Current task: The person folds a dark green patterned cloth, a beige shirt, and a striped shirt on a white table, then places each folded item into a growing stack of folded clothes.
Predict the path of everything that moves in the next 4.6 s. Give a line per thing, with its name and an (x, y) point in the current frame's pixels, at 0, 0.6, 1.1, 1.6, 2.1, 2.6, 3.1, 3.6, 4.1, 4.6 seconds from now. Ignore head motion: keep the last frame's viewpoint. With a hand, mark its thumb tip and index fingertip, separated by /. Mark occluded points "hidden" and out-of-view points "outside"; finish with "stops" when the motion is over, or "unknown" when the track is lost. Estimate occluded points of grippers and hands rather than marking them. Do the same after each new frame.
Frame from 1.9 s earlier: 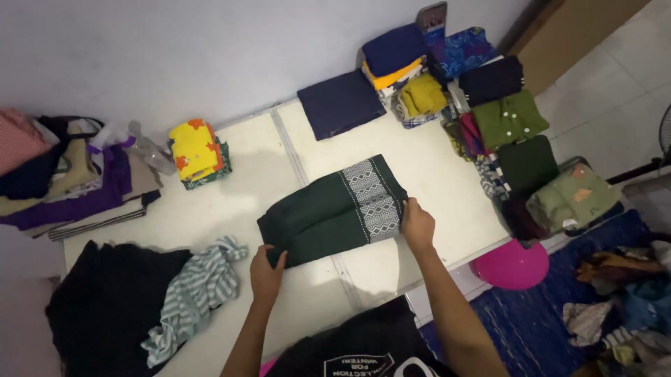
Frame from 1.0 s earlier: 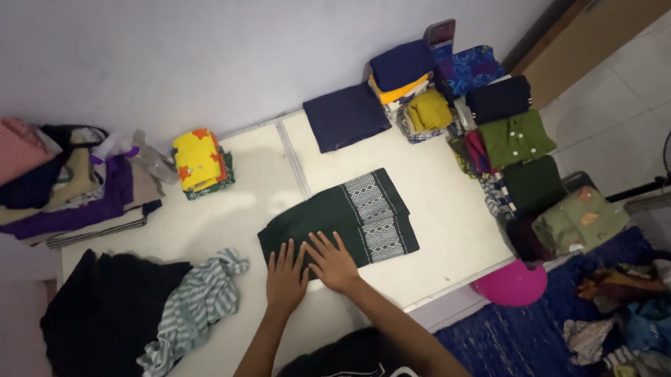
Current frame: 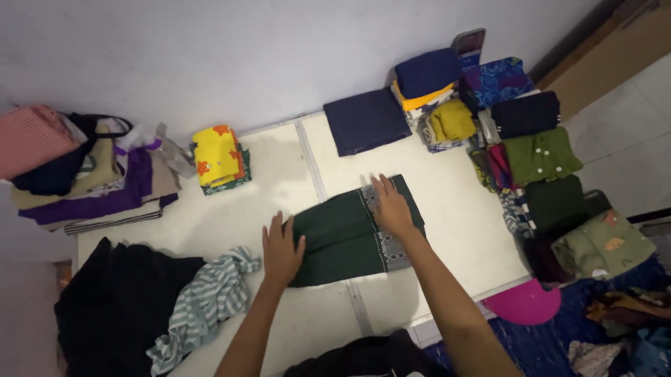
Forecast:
dark green patterned cloth: (351, 234) (347, 240) (348, 249) (349, 251) (350, 254) stops
left hand: (303, 236)/(291, 216) (291, 235)/(293, 230) (304, 258)/(298, 244) (300, 262)/(305, 254) (300, 280)/(294, 264) (296, 274)/(299, 261) (349, 273)/(362, 249) (349, 270)/(362, 249) (348, 274)/(368, 253) (352, 274)/(367, 260)
right hand: (377, 206)/(373, 177) (386, 197)/(382, 191) (399, 228)/(393, 218) (397, 248)/(394, 234) (397, 256)/(399, 237) (401, 255)/(400, 246) (401, 256)/(401, 244) (404, 263)/(404, 249) (411, 271)/(404, 257) (366, 244)/(364, 225)

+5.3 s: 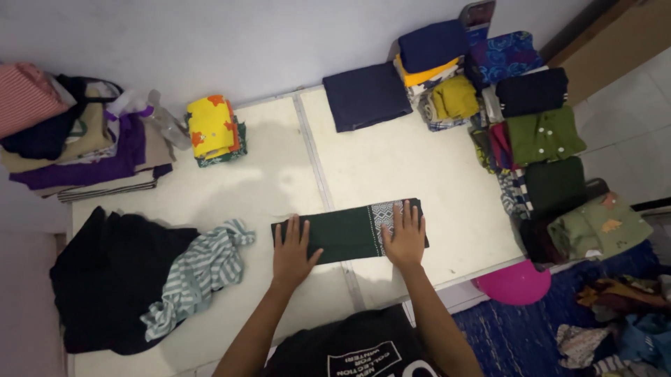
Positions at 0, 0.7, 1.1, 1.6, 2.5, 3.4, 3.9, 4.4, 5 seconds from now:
dark green patterned cloth: (350, 232) (351, 233) (353, 228) (354, 231) (369, 230) (370, 230) (369, 231) (370, 229) (367, 236)
left hand: (324, 250)/(308, 222) (291, 235)/(267, 229) (291, 232)/(272, 230) (294, 232)/(274, 225) (317, 234)/(304, 218) (319, 249)/(324, 227) (322, 252)/(325, 230) (327, 252)/(325, 225) (325, 240)/(314, 216)
right hand: (381, 226)/(395, 205) (384, 225)/(397, 203) (312, 248)/(310, 220) (295, 269)/(297, 233) (309, 242)/(316, 223) (321, 240)/(336, 223) (321, 231)/(335, 227) (327, 232)/(335, 231) (328, 229)/(337, 222)

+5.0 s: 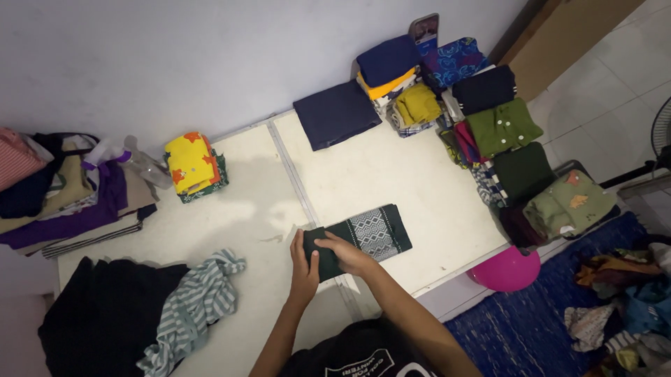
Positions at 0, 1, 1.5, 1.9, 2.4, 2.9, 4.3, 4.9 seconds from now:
dark green patterned cloth: (355, 242) (350, 241) (349, 240) (348, 241) (347, 240) (347, 240) (340, 242) (334, 242)
left hand: (315, 251)/(302, 229) (330, 254)/(319, 230) (331, 257)/(319, 233) (328, 262)/(317, 239) (328, 268)/(318, 244) (324, 263)/(291, 240) (295, 238)/(286, 235) (276, 240)/(278, 244)
right hand: (317, 239)/(326, 232) (326, 234)/(325, 237) (328, 239)/(336, 243) (327, 242)/(336, 241) (321, 247)/(333, 236) (324, 259)/(319, 241) (324, 247)/(331, 226) (306, 233)/(316, 231)

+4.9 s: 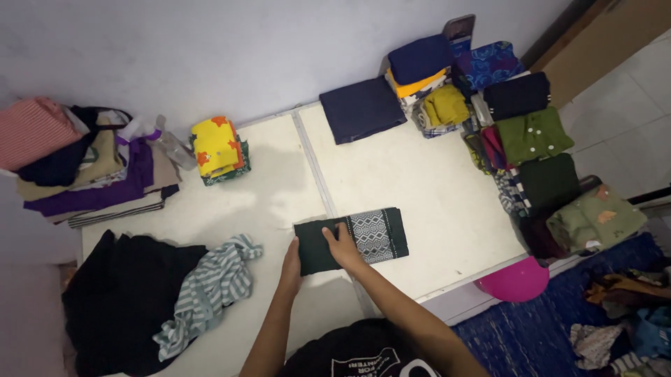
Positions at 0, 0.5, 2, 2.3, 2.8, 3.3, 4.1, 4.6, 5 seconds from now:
dark green patterned cloth: (350, 240) (351, 241) (350, 238) (359, 233) (363, 230) (360, 229) stops
left hand: (294, 233)/(294, 237) (310, 239)/(302, 238) (315, 243)/(311, 246) (328, 236)/(322, 226) (359, 256)/(353, 229) (363, 257)/(358, 222) (358, 258)/(350, 221) (344, 244)/(351, 219) (348, 243)/(350, 219)
right hand: (323, 229)/(332, 227) (317, 228)/(326, 231) (319, 256)/(316, 234) (330, 236)/(335, 224) (352, 220)/(348, 225) (360, 215)/(350, 226) (350, 224)/(344, 235) (363, 235)/(365, 217) (355, 245)/(349, 227)

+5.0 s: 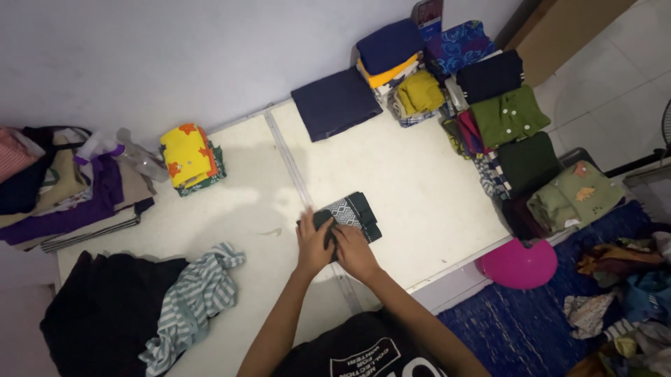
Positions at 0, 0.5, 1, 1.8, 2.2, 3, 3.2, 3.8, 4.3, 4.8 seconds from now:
dark green patterned cloth: (340, 224) (341, 225) (356, 224) (364, 219) (364, 214) (365, 222) stops
left hand: (332, 244)/(332, 218) (332, 233)/(304, 221) (367, 248)/(359, 223) (381, 265)/(376, 232) (384, 260)/(373, 227) (356, 278)/(358, 255) stops
right hand: (338, 245)/(331, 228) (338, 230)/(334, 225) (363, 217)/(363, 210) (345, 220)/(347, 196) (349, 208)/(349, 192) (365, 196)/(375, 196) (367, 196)/(376, 194) (367, 196)/(375, 197) (367, 194)/(373, 198) (362, 195)/(376, 202)

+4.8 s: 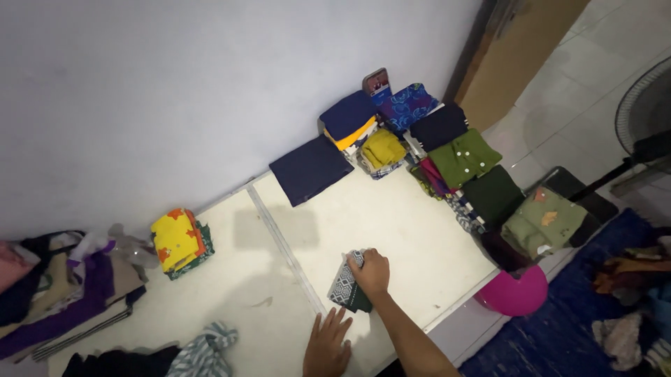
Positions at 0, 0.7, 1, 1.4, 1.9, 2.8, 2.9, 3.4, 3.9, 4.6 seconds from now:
dark green patterned cloth: (352, 282) (371, 257) (377, 239) (390, 233) (387, 222) (395, 239) (394, 230) (393, 191) (385, 190) (393, 183)
left hand: (349, 345)/(349, 320) (383, 278)/(365, 262) (401, 247)/(380, 238) (391, 234)/(384, 239) (405, 238)/(388, 234) (372, 249)/(359, 241) (362, 251)/(351, 248) (365, 274)/(353, 261) stops
right hand: (347, 255)/(363, 260) (390, 229)/(379, 245) (398, 226)/(379, 236) (380, 208)/(381, 202) (397, 185)/(393, 203) (393, 222)/(393, 225) (396, 214)/(397, 215) (402, 181)/(399, 169) (398, 176)/(393, 168) (375, 193)/(385, 173)

